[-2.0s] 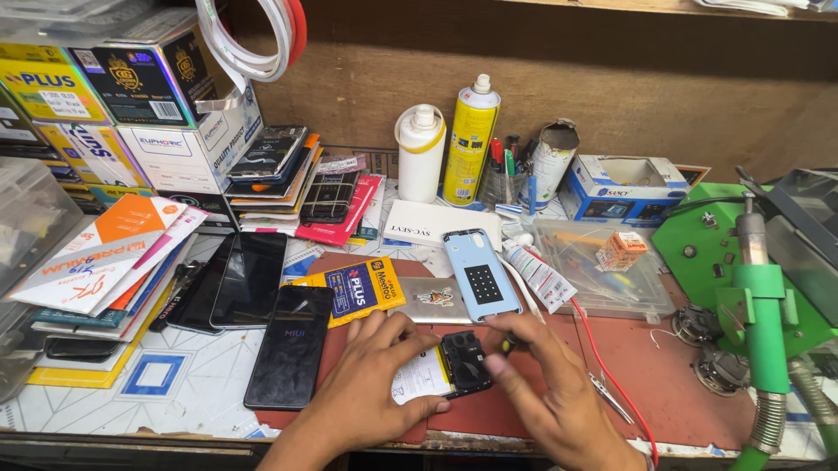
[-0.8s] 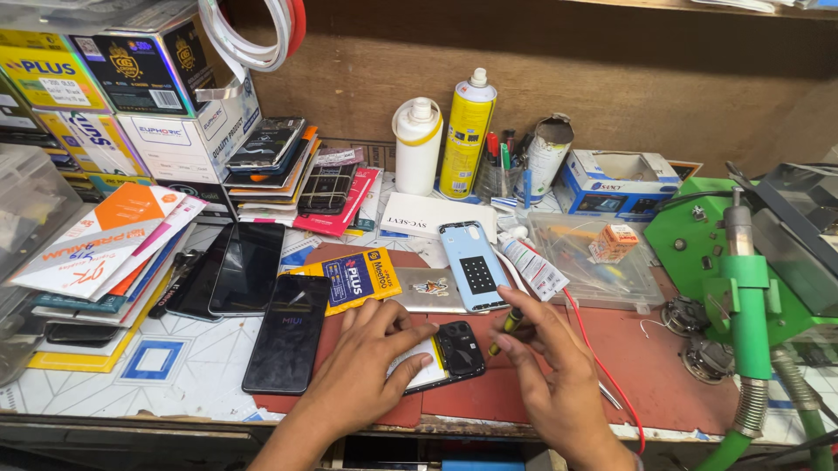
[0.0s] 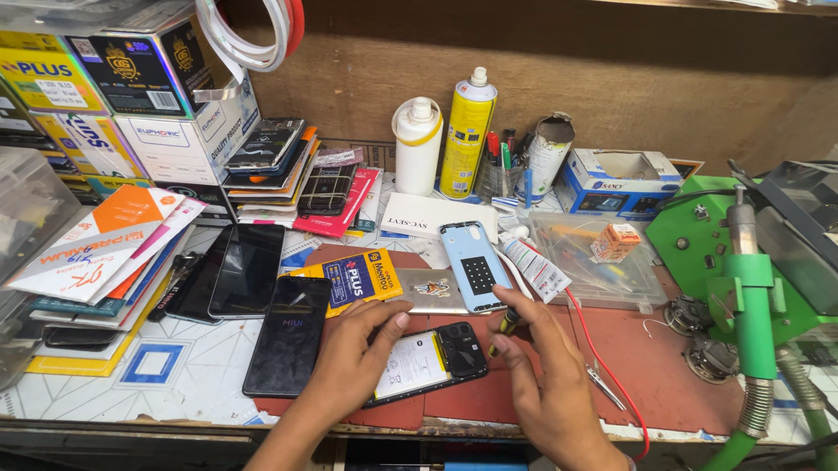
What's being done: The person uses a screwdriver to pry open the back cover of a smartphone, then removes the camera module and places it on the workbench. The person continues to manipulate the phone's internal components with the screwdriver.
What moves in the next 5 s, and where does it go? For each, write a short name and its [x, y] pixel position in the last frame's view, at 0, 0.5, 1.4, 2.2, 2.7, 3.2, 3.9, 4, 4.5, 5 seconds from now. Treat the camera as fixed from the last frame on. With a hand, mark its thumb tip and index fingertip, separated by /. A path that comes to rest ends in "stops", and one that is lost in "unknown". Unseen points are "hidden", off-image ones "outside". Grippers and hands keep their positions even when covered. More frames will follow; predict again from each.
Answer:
yellow and black screwdriver: [505, 328] [512, 326] [508, 326] [514, 321] [517, 321] [542, 314] [546, 344] [537, 352] stops
black camera module cover: [461, 351] [461, 351] [461, 351] [461, 351] [461, 351] [457, 338] [425, 316] stops
left hand: [405, 318]/[409, 305] [426, 356]/[431, 329] [462, 393]/[444, 318] [464, 387]/[445, 318] [465, 385]/[442, 320] [462, 371]/[433, 308] [437, 341]/[400, 309] [439, 342]/[402, 309] [433, 335]/[400, 308] [433, 337]/[402, 309]
right hand: [498, 342]/[502, 293] [496, 339]/[504, 297] [502, 343]/[506, 291] [498, 339]/[516, 282] [509, 339]/[526, 282] [540, 324]/[579, 271] [549, 351]/[553, 333] [549, 366]/[542, 337] [514, 354]/[489, 323] [509, 341]/[510, 323]

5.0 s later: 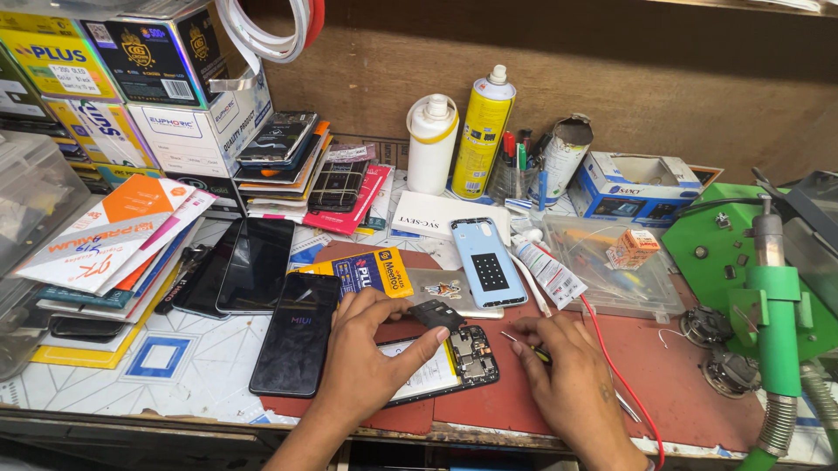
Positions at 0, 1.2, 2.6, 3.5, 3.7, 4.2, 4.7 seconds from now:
black camera module cover: [436, 314] [416, 306] [416, 308] [416, 308] [416, 308] [410, 301] [469, 351]
left hand: [441, 339]/[409, 309] [424, 335]/[388, 290] [441, 424]/[458, 375] [415, 352]/[416, 313] [421, 332]/[402, 291] [426, 323]/[393, 282] [473, 386]/[458, 324]
right hand: [517, 345]/[519, 327] [499, 377]/[474, 359] [528, 344]/[509, 324] [526, 337]/[516, 322] stops

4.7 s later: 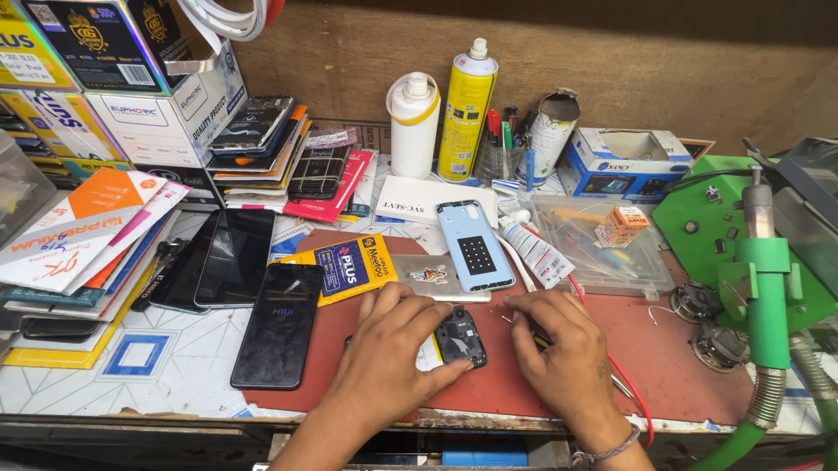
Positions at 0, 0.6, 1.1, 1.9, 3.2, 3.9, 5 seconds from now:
left hand: [464, 371]/[448, 310] [473, 378]/[451, 308] [453, 371]/[445, 333] [458, 369]/[443, 341] [457, 367]/[453, 338] stops
right hand: [519, 316]/[512, 303] [503, 341]/[488, 319] [507, 351]/[483, 325] [484, 354]/[486, 341] [486, 362]/[480, 340] [486, 363]/[481, 347] [477, 353]/[470, 320]

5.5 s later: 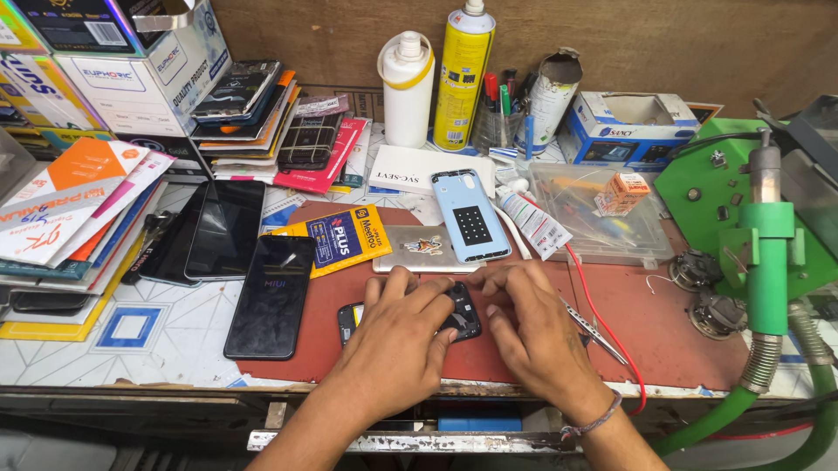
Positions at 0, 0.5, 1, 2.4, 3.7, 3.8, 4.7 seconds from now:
yellow and black screwdriver: [550, 316] [531, 303] [548, 294] [558, 269] [524, 290] [526, 290] [485, 303]
left hand: [450, 336]/[450, 316] [454, 337]/[451, 309] [453, 338]/[452, 316] [449, 340]/[448, 314] [440, 331]/[439, 302] stops
right hand: [495, 311]/[493, 292] [516, 306]/[528, 288] [550, 315]/[576, 315] [546, 273]/[583, 240] [515, 282]/[547, 240] [517, 282]/[549, 240] [478, 328]/[487, 271]

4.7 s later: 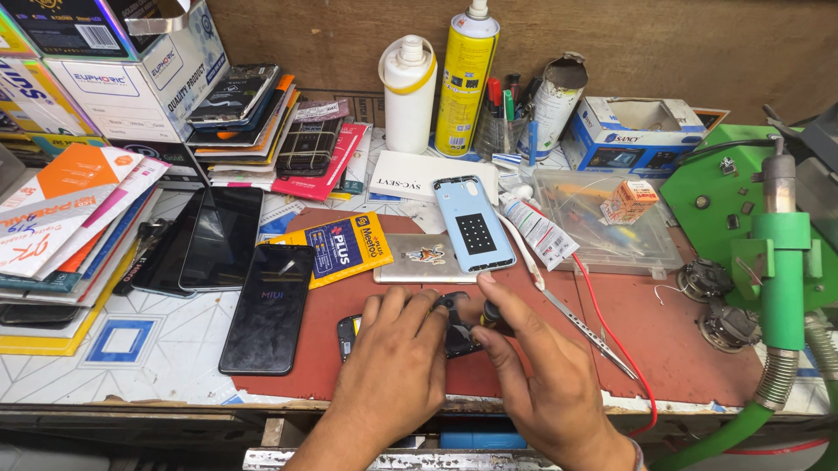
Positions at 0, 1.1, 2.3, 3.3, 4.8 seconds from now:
yellow and black screwdriver: [490, 315] [495, 306] [471, 305] [467, 304] [486, 309]
round metal speaker magnet: [729, 328] [729, 328] [729, 328] hidden [520, 328]
left hand: [438, 348]/[441, 313] [433, 346]/[440, 308] [475, 379]/[481, 336] [480, 385]/[482, 335] [481, 391]/[486, 341]
right hand: [482, 340]/[491, 281] [482, 331]/[487, 270] [532, 306]/[552, 255] [613, 305]/[646, 279] [497, 353]/[520, 270]

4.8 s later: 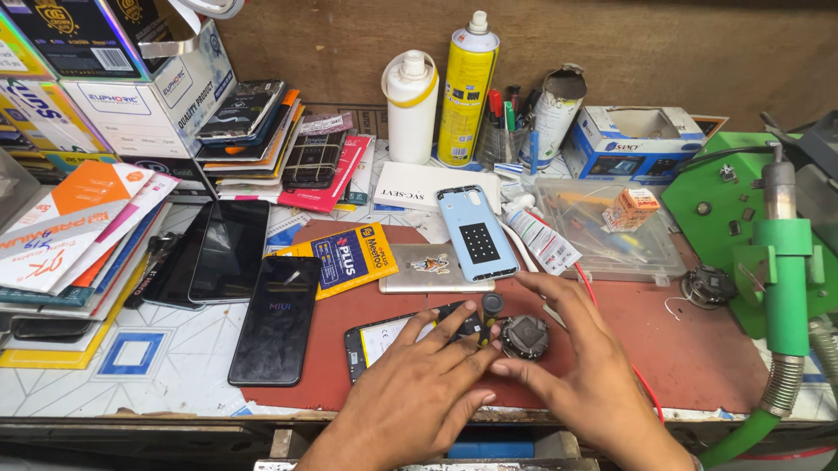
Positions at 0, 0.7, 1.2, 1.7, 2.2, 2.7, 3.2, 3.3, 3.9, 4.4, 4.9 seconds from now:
yellow and black screwdriver: [491, 318] [574, 285] [601, 310] [599, 305] [601, 308] [598, 306] [603, 301] [605, 299] [579, 309] [580, 314] [567, 322]
left hand: [487, 400]/[491, 349] [506, 424]/[502, 344] [503, 411]/[495, 342] [474, 363]/[467, 334] [475, 371]/[467, 344] [523, 355]/[519, 350] [515, 357]/[517, 352] [514, 357]/[516, 353] [488, 341]/[501, 325] [468, 332]/[478, 318] [474, 325]/[472, 323]
right hand: [503, 361]/[524, 279] [560, 304]/[622, 244] [584, 309]/[651, 280] [581, 304]/[651, 269] [578, 305]/[646, 278] [571, 308]/[633, 275] [581, 299]/[653, 272] [581, 298]/[654, 270] [557, 310]/[632, 276] [558, 311]/[629, 288] [553, 315]/[612, 304]

